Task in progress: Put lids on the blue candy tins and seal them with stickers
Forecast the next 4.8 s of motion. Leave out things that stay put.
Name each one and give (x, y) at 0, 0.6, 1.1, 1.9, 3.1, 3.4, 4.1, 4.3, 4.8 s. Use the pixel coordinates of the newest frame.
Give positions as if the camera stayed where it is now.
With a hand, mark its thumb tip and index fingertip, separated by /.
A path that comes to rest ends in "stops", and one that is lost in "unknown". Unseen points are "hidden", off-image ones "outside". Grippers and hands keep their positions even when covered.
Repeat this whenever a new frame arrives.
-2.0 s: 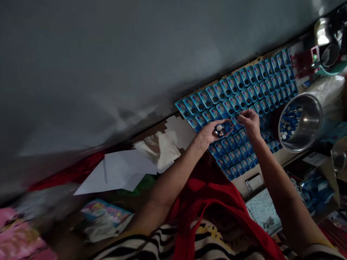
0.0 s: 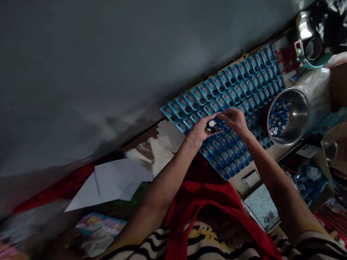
handful of blue and white round lids: (214, 126) (214, 121) (217, 122) (213, 113) (205, 112) (198, 111) (205, 121) (199, 121) (197, 121)
left hand: (216, 115)/(219, 112) (214, 110)/(220, 108) (217, 114)/(223, 113) (212, 103)/(218, 101) (203, 102)/(208, 98) (195, 98)/(202, 95) (203, 111)/(207, 108) (197, 109)/(204, 106) (194, 108)/(201, 107)
right hand: (223, 114)/(223, 114) (234, 104)/(233, 101) (228, 110)/(227, 108) (227, 96)/(223, 95) (220, 100)/(216, 97) (218, 89)/(217, 89) (212, 108)/(208, 106) (214, 97)/(212, 96) (204, 95)/(207, 94)

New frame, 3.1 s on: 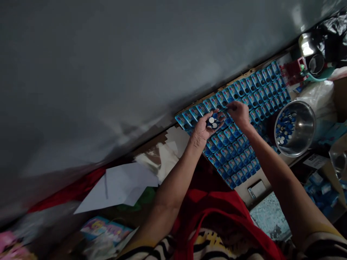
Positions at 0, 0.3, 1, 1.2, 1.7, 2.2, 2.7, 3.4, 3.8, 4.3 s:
handful of blue and white round lids: (214, 121) (208, 120) (214, 129) (208, 129) (206, 130) (211, 135) (200, 129) (206, 138) (197, 135) (195, 135)
left hand: (212, 112)/(217, 109) (206, 109)/(212, 106) (212, 120)/(216, 118) (207, 119)/(214, 116) (204, 118)/(210, 117) (209, 126)/(213, 125) (196, 119)/(204, 116) (205, 126)/(208, 126) (195, 124)/(203, 122) (189, 122)/(198, 119)
right hand: (228, 110)/(224, 108) (226, 100)/(225, 100) (220, 118)/(217, 116) (222, 107)/(220, 106) (214, 106)/(216, 106) unknown

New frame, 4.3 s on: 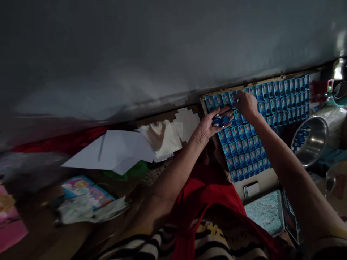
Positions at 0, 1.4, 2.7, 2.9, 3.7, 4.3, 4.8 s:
handful of blue and white round lids: (220, 121) (224, 129) (201, 134) (199, 129) (251, 133) (265, 115) (261, 97)
left hand: (220, 106)/(228, 106) (222, 114)/(228, 119) (199, 120)/(209, 119) (197, 115)/(208, 114) (256, 130)/(259, 122) (268, 107)/(274, 107) (265, 89)/(268, 87)
right hand: (235, 100)/(234, 99) (225, 118)/(221, 118) (216, 107)/(214, 105) (216, 105)/(214, 98) (256, 134)/(255, 129) (272, 113)/(270, 113) (294, 97)/(292, 94)

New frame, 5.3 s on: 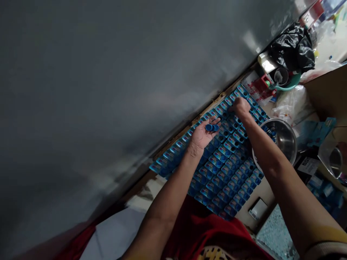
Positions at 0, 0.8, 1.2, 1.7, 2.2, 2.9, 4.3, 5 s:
handful of blue and white round lids: (211, 128) (210, 129) (204, 129) (207, 138) (203, 135) hidden hidden hidden
left hand: (209, 121)/(214, 115) (209, 124)/(213, 118) (201, 124)/(206, 118) (206, 134)/(209, 126) (201, 132)/(204, 123) (202, 131)/(198, 123) (198, 150)/(192, 150) (269, 134)/(264, 128)

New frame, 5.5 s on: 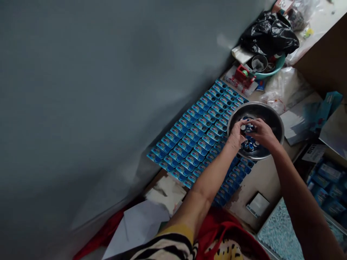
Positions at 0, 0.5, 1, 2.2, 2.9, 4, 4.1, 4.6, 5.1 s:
handful of blue and white round lids: (247, 128) (250, 133) (246, 129) (201, 132) (196, 127) (203, 136) (204, 135) (198, 138) (202, 136)
left hand: (247, 120)/(248, 120) (250, 122)/(254, 127) (248, 121)/(252, 121) (203, 122)/(202, 125) (197, 119)/(199, 117) (204, 132)/(208, 127) (203, 131)/(208, 125) (199, 132)/(202, 130) (204, 130)/(207, 129)
right hand: (246, 133)/(244, 125) (261, 131)/(256, 128) (247, 98)/(247, 97) (198, 123)/(200, 126) (217, 113)/(218, 112) (209, 130)/(205, 130) (205, 129)/(205, 130) (214, 116)/(213, 116) (212, 118)/(214, 114)

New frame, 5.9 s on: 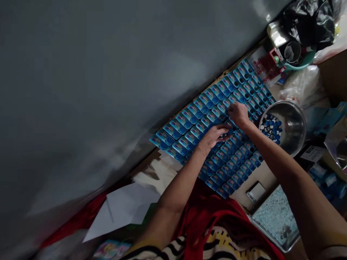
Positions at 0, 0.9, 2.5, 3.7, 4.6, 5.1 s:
steel bowl of blue and white lids: (282, 130) (282, 130) (190, 138) (185, 135) stops
handful of blue and white round lids: (224, 134) (213, 133) (238, 174) (247, 130) (244, 135) (240, 132)
left hand: (230, 130)/(230, 128) (220, 124)/(216, 123) (244, 167)/(243, 168) (251, 124)/(247, 123) (246, 130)/(248, 125) (239, 125)/(242, 123)
right hand: (230, 112)/(228, 111) (224, 121)/(220, 118) (226, 146)/(225, 140) (256, 107)/(254, 105) (247, 131)/(242, 130) (249, 114)/(247, 113)

